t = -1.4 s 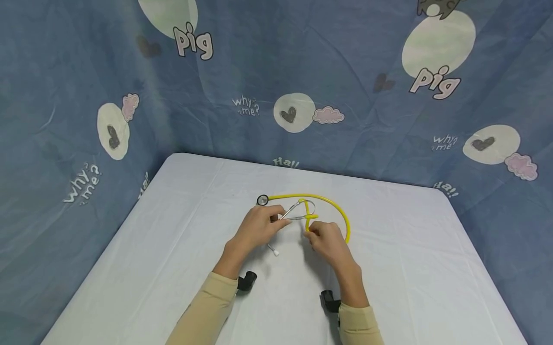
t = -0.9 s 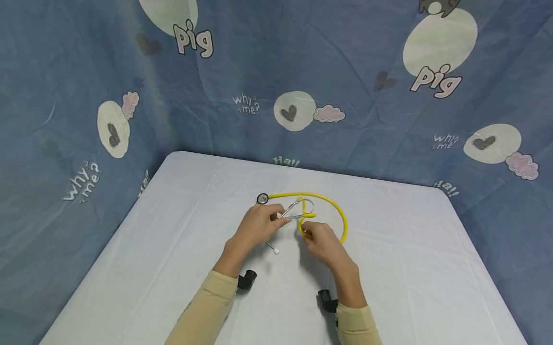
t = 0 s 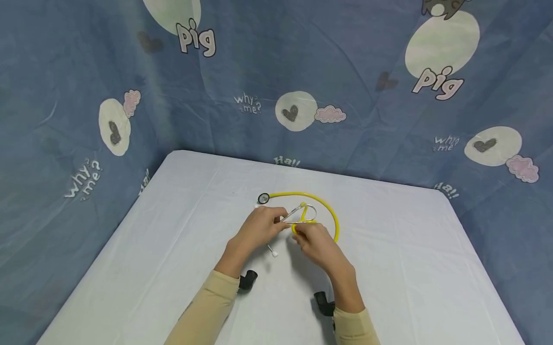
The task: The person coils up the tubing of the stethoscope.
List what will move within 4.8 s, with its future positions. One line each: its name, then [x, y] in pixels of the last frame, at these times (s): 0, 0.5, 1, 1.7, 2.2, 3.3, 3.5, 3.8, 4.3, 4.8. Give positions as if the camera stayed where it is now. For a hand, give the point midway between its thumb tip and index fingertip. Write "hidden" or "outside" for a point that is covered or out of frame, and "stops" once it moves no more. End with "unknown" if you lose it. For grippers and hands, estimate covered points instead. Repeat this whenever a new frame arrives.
yellow stethoscope: [304, 214] [306, 217] [307, 221] [304, 230] [306, 237] [317, 243] [319, 245] [321, 247] [322, 245] [321, 236]
left hand: [280, 223] [280, 227] [286, 233] [286, 236] [289, 241] [297, 250] [299, 252] [301, 254] [303, 252] [303, 242]
right hand: [288, 238] [289, 237] [288, 238] [295, 239] [296, 232] [305, 228] [306, 229] [310, 231] [311, 231] [311, 226]

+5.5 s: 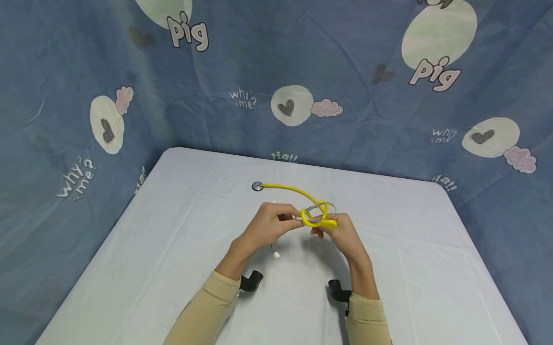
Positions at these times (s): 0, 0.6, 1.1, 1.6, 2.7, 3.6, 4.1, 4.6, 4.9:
yellow stethoscope: [313, 215] [307, 206] [301, 205] [298, 202] [298, 211] [310, 228] [318, 235] stops
left hand: [296, 222] [291, 216] [284, 214] [280, 210] [279, 219] [292, 236] [298, 242] stops
right hand: [304, 224] [297, 225] [295, 228] [294, 233] [298, 232] [308, 218] [317, 215] [316, 218] [311, 220]

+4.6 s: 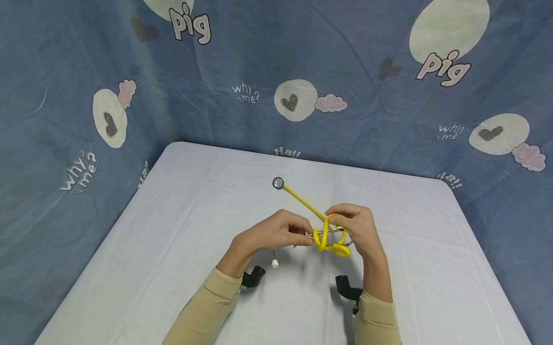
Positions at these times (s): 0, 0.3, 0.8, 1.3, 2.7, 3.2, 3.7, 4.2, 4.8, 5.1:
yellow stethoscope: [325, 237] [323, 234] [320, 229] [316, 221] [311, 210] [301, 202] [297, 198] [292, 195] [296, 204] [305, 213]
left hand: [305, 243] [303, 240] [300, 233] [297, 226] [293, 215] [283, 207] [280, 203] [277, 200] [278, 209] [286, 219]
right hand: [319, 215] [314, 217] [310, 219] [306, 220] [303, 221] [296, 222] [297, 225] [298, 228] [305, 225] [311, 217]

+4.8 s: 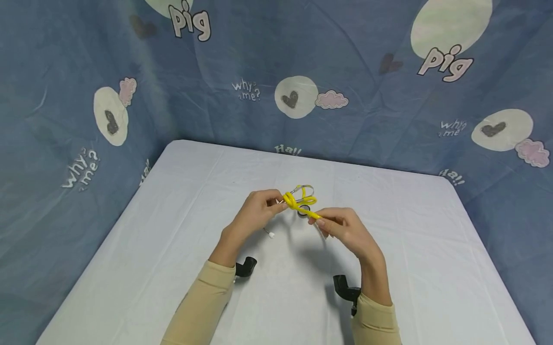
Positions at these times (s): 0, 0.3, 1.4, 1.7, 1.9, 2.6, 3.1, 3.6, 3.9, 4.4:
yellow stethoscope: [296, 201] [305, 210] [323, 233] [326, 237] [327, 240] [324, 235] [319, 225] [312, 215] [310, 211] [307, 203]
left hand: [279, 207] [286, 217] [302, 238] [306, 241] [306, 243] [304, 239] [299, 228] [293, 220] [290, 215] [290, 209]
right hand: [305, 222] [312, 215] [320, 205] [319, 209] [320, 210] [316, 212] [312, 211] [309, 215] [307, 215] [304, 215]

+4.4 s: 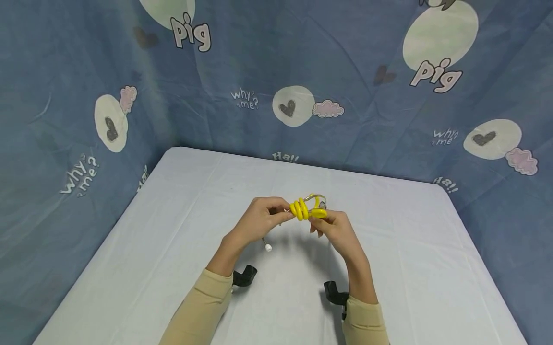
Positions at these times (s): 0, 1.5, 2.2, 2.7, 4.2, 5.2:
yellow stethoscope: [304, 209] [284, 199] [303, 222] [312, 231] [318, 233] [305, 206]
left hand: [287, 215] [267, 205] [284, 226] [292, 235] [299, 237] [288, 215]
right hand: [301, 220] [292, 226] [306, 220] [310, 217] [316, 215] [303, 219]

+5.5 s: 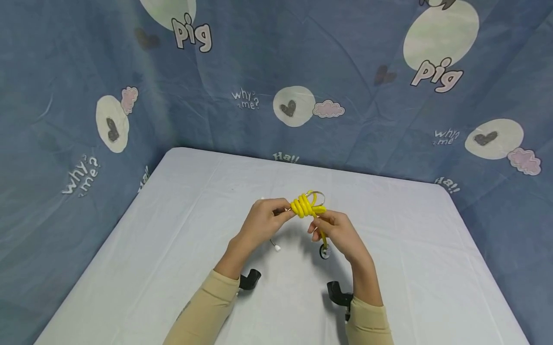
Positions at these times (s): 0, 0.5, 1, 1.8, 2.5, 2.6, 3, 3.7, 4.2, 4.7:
yellow stethoscope: [304, 206] [293, 200] [298, 206] [300, 211] [313, 218] [313, 218] [314, 218] stops
left hand: [286, 214] [276, 209] [279, 215] [282, 218] [291, 225] [292, 225] stops
right hand: [303, 218] [301, 220] [305, 236] [310, 233] [318, 209] stops

